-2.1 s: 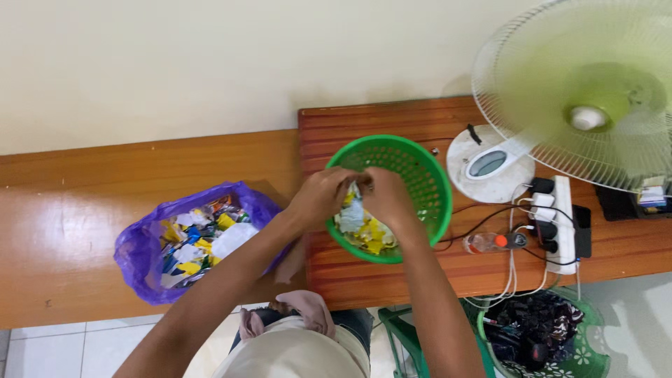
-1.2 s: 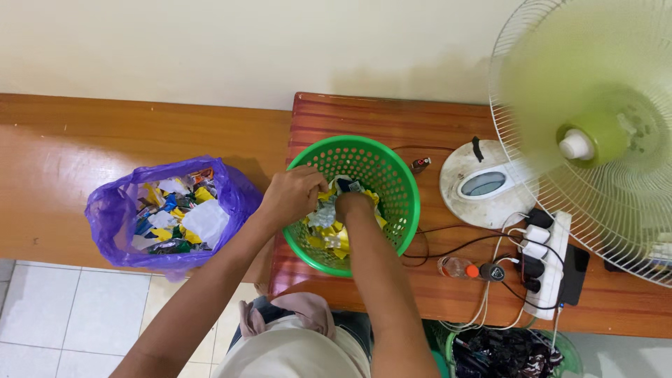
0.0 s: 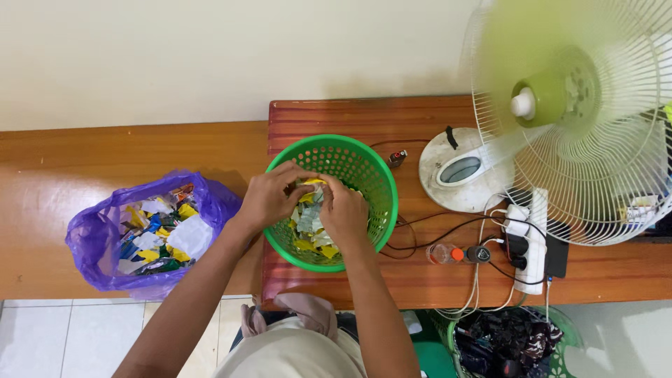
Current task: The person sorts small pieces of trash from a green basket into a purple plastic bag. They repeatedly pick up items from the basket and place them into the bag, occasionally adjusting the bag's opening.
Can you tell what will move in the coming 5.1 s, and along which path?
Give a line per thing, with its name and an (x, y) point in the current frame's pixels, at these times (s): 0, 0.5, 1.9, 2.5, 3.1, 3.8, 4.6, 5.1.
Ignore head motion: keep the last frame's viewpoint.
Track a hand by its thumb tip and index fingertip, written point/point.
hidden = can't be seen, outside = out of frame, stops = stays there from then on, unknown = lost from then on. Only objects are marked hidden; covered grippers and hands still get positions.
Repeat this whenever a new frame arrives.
yellow and white wrapper scrap: (312, 184) (302, 196) (102, 218) hidden hidden hidden hidden hidden
left hand: (308, 188)/(311, 176) (301, 184)/(302, 182) (95, 226)/(90, 218) (83, 236)/(45, 199) (150, 208)/(125, 151) (297, 183)/(307, 173) (296, 186)/(305, 177) (312, 180)/(309, 156)
right hand: (323, 185)/(319, 175) (318, 196)/(314, 192) (110, 219)/(103, 211) (65, 243)/(68, 208) (177, 212)/(190, 182) (329, 203)/(324, 195) (314, 206)/(306, 199) (324, 188)/(328, 174)

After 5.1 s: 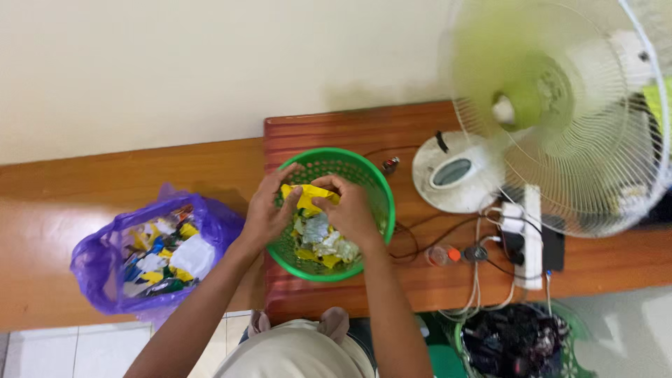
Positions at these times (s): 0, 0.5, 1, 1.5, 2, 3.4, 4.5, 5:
yellow wrapper scrap: (308, 196) (311, 191) (319, 203) (313, 196) (315, 198) (112, 242) hidden hidden
left hand: (300, 192)/(296, 169) (311, 197)/(309, 191) (306, 197)/(307, 192) (309, 200)/(308, 196) (305, 203)/(297, 204) (106, 255)/(93, 243) (115, 272)/(120, 255) (174, 220)/(181, 206)
right hand: (312, 199)/(315, 185) (316, 199)/(318, 198) (310, 208)/(317, 203) (317, 205)/(319, 207) (335, 203)/(326, 200) (116, 244)/(122, 239) (43, 254)/(41, 239) (160, 217)/(160, 205)

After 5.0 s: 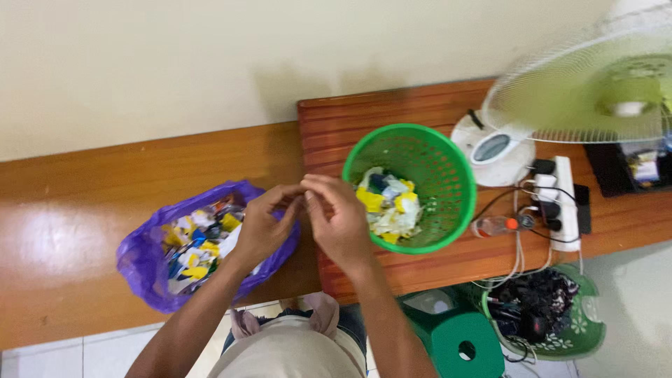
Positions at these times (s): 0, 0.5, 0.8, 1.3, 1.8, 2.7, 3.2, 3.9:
dark foil wrapper scrap: (377, 183) hidden hidden hidden (402, 179) (446, 193) (292, 202) hidden
left hand: (299, 202)/(304, 188) (387, 173)/(401, 160) (390, 175)/(402, 161) (394, 174)/(405, 160) (415, 172)/(412, 161) (413, 182)/(410, 151) (277, 208)/(275, 198) (166, 255)/(146, 231)
right hand: (309, 196)/(308, 184) (394, 185)/(391, 181) (393, 191)/(393, 187) (385, 188)/(384, 179) (414, 185)/(415, 180) (445, 172)/(454, 168) (316, 204)/(315, 196) (219, 242)/(222, 219)

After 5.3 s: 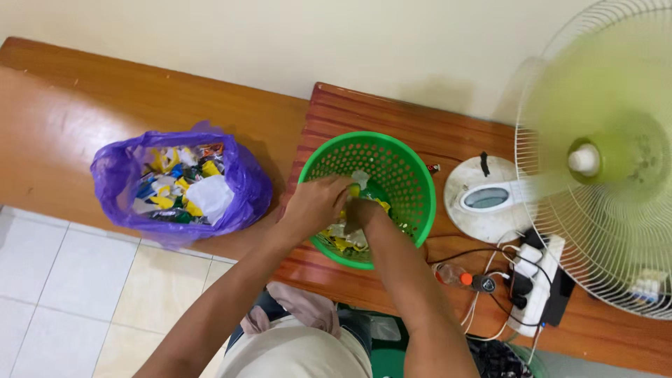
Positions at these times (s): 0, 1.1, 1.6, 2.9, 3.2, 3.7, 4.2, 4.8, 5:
left hand: (346, 193)/(351, 182) (358, 203)/(365, 183) (346, 192)/(345, 184) (73, 197)/(28, 168) (117, 181)/(60, 138) (305, 193)/(308, 158) (361, 205)/(366, 194) (355, 192)/(361, 182) (355, 175)/(360, 158)
right hand: (354, 217)/(353, 209) (362, 204)/(366, 196) (356, 195)/(357, 185) (109, 194)/(112, 167) (129, 180)/(138, 146) (322, 181)/(334, 166) (365, 208)/(363, 197) (345, 199)/(343, 196) (349, 193)/(347, 189)

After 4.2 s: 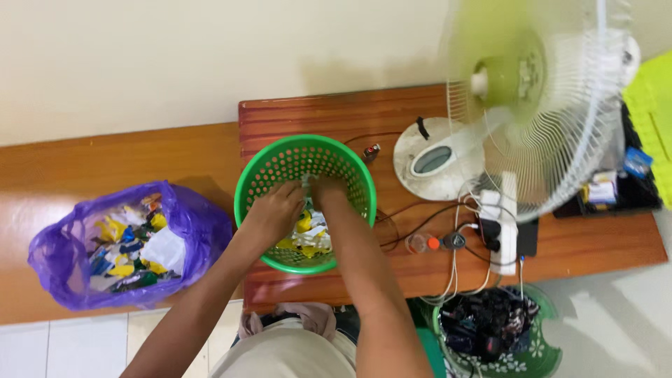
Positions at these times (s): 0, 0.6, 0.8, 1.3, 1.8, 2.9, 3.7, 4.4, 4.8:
white wrapper scrap: hidden hidden hidden (300, 185) (292, 178) (253, 176) (46, 259) hidden hidden
left hand: (303, 203)/(304, 192) (292, 193)/(295, 181) (283, 177)/(281, 159) (296, 175)/(297, 172) (305, 180)/(305, 167) (246, 183)/(234, 156) (45, 265)/(38, 255) (89, 202)/(56, 173) (218, 178)/(203, 146)
right hand: (321, 204)/(318, 193) (299, 201)/(297, 198) (295, 195)/(293, 191) (310, 182)/(309, 176) (309, 184)/(310, 185) (261, 173)/(256, 165) (54, 253)/(42, 253) (107, 203)/(113, 175) (235, 180)/(245, 156)

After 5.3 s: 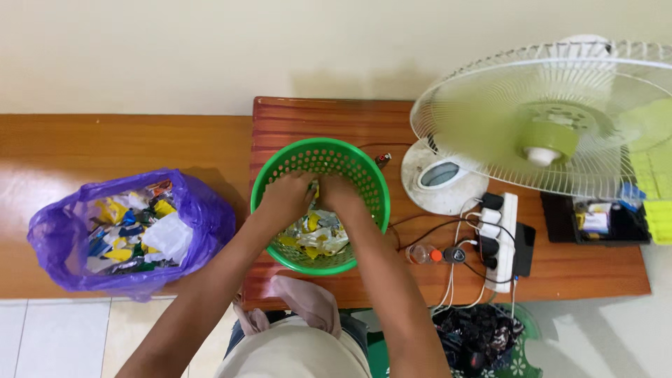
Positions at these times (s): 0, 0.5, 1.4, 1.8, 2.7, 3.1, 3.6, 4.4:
crumpled silver and yellow wrapper: hidden hidden (316, 204) (321, 180) (322, 192) (318, 183) (335, 189) (270, 214)
left hand: (311, 192)/(313, 179) (302, 213)/(312, 199) (309, 222)/(319, 180) (324, 186)/(331, 169) (317, 181)/(322, 178) (328, 189)/(336, 166) (324, 177)/(342, 159) (272, 218)/(270, 196)
right hand: (319, 202)/(319, 186) (325, 221)/(321, 211) (326, 214)/(323, 209) (330, 186)/(331, 184) (336, 186)/(335, 183) (336, 185)/(326, 173) (329, 178)/(333, 175) (302, 170)/(274, 175)

